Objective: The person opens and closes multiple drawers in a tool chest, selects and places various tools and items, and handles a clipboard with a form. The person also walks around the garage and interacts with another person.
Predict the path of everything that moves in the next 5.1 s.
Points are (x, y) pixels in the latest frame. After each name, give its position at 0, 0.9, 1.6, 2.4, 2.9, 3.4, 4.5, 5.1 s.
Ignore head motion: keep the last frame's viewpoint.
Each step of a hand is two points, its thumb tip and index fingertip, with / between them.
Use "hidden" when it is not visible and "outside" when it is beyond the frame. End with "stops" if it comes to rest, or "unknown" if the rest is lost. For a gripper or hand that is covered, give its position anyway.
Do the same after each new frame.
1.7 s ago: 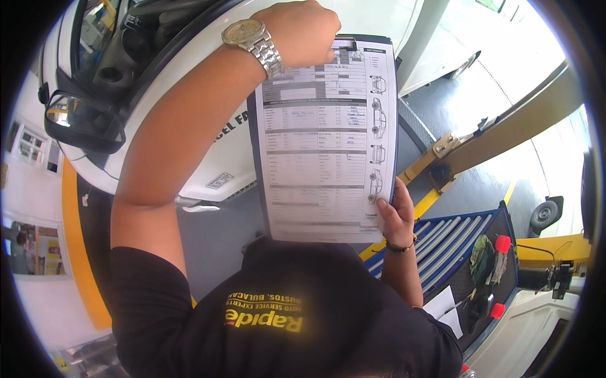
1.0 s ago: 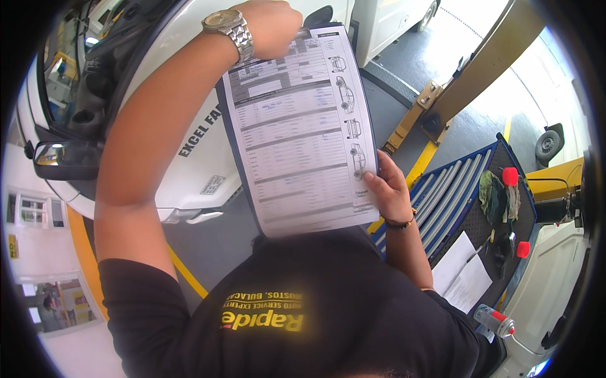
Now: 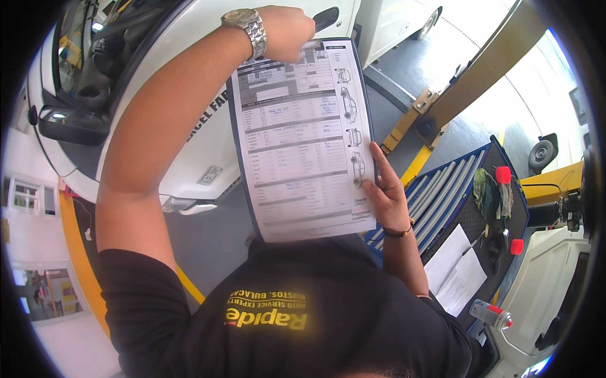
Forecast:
clipboard with inspection form: (303, 142) (310, 134) (192, 109) (81, 322) (77, 308) (78, 274) (89, 269) (85, 265)
dark deep socket: hidden (192, 129) (251, 286) hidden hidden hidden hidden hidden
left hand: (292, 54)/(289, 44) (218, 128)/(212, 128) (244, 281)/(244, 274) (260, 341)/(259, 340) (270, 332)/(270, 332) (272, 324)/(274, 323) (237, 316)/(237, 315) (221, 320)/(222, 319)
right hand: (365, 184)/(371, 146) (368, 186)/(383, 145) (315, 157)/(331, 108) (151, 267)/(139, 238) (134, 241)/(125, 225) (136, 212)/(128, 204) (99, 243)/(100, 250) (95, 245)/(96, 250)

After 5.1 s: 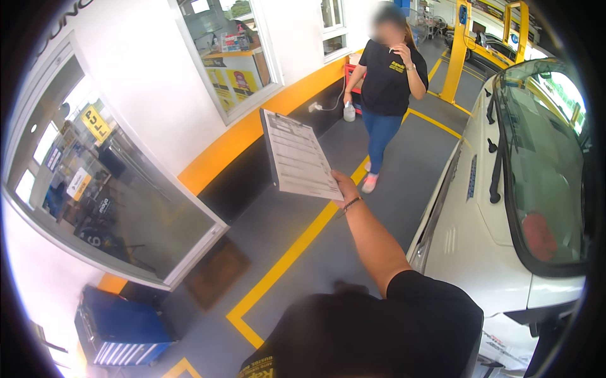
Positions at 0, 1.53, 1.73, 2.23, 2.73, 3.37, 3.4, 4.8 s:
clipboard with inspection form: (301, 157) (195, 180) (195, 180) hidden hidden hidden hidden hidden
dark deep socket: hidden hidden hidden hidden hidden (320, 373) outside outside
left hand: (270, 339)/(269, 335) (289, 329)/(288, 327) (283, 303)/(282, 301) (327, 234)/(327, 233) (336, 240)/(339, 237) (321, 366)/(327, 370) (311, 375)/outside outside
right hand: (333, 171)/(324, 169) (379, 246)/(383, 247) (386, 247)/(391, 247) (397, 308)/(394, 312) (271, 342)/(264, 341) (218, 343)/(219, 340) (213, 345)/(214, 342) outside

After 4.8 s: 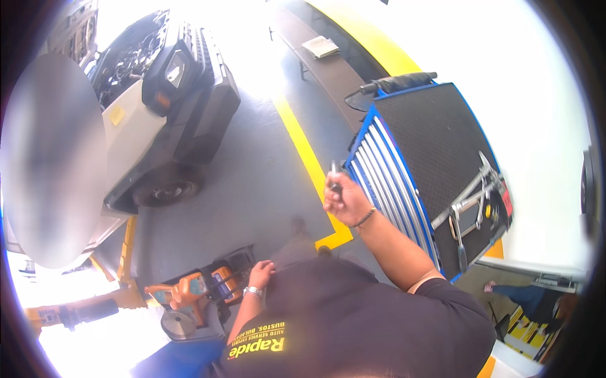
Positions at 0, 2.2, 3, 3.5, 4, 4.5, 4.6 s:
dark deep socket: (336, 180) outside outside outside (196, 10) (174, 24) (172, 25)
left hand: (272, 263)/(272, 261) outside (191, 6)/(190, 10) (203, 25)/(205, 28) (208, 19)/(209, 22) (201, 20)/(203, 22) (202, 18)/(204, 20)
right hand: (337, 180)/(330, 186) outside outside outside/(195, 0) (193, 12)/(197, 10) (173, 25)/(175, 25) (172, 25)/(174, 26)

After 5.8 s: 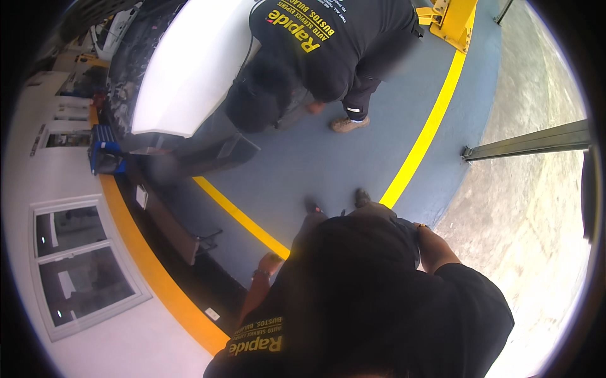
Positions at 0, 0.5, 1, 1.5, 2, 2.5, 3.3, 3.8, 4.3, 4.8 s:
left hand: (278, 259)/(277, 257) (289, 260)/(285, 260) (294, 258)/(291, 258) (293, 259)/(290, 259) (292, 259)/(289, 258) (293, 255)/(291, 254) (286, 258)/(285, 256) (285, 257)/(284, 255) (288, 241)/(286, 238) (294, 249)/(290, 250)
right hand: (407, 229)/(409, 233) (410, 223)/(412, 222) (411, 220)/(411, 219) (405, 219)/(407, 218) (406, 219)/(406, 218) (413, 220)/(413, 219) (410, 223)/(412, 222) (406, 220)/(410, 219) (388, 193)/(390, 192) (256, 274)/(248, 271)

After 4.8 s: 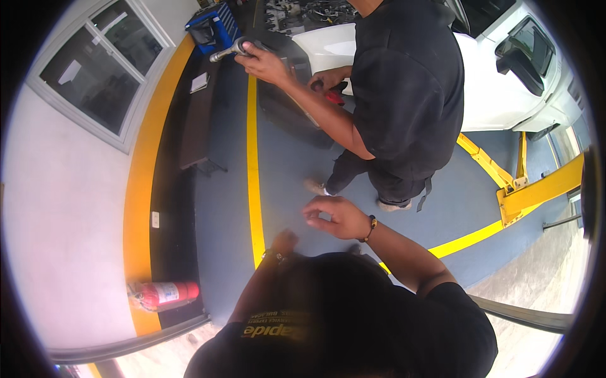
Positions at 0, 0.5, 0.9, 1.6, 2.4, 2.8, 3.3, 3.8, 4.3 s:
dark deep socket: hidden (239, 328) (231, 313) (201, 282) (161, 184) (137, 115) hidden hidden hidden
chrome torque wrench: (284, 87) (284, 87) (284, 87) (175, 99) (173, 87) (177, 108) (177, 90) (180, 73) (183, 42)
left hand: (295, 237)/(290, 236) (241, 320)/(241, 323) (230, 302)/(232, 307) (199, 274)/(201, 271) (162, 174)/(166, 177) (142, 119)/(139, 103) (152, 80)/(164, 73) (155, 65)/(163, 68) (161, 40)/(165, 41)
right hand: (312, 222)/(307, 214) (210, 244)/(210, 240) (192, 200)/(195, 196) (170, 108)/(179, 104) (169, 92)/(170, 97) (170, 123)/(174, 125) (188, 105)/(193, 105) (193, 82)/(197, 81) (199, 46)/(203, 44)

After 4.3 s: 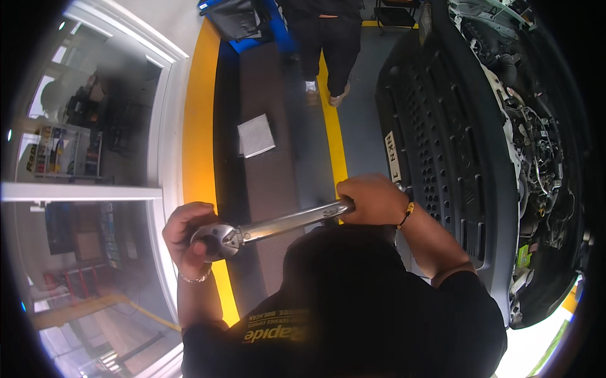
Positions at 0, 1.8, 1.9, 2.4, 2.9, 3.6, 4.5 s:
chrome torque wrench: (298, 220) outside outside outside outside outside hidden
left hand: (198, 248)/(205, 206) outside outside outside outside outside unknown
right hand: (343, 211)/(351, 199) outside outside outside outside outside outside

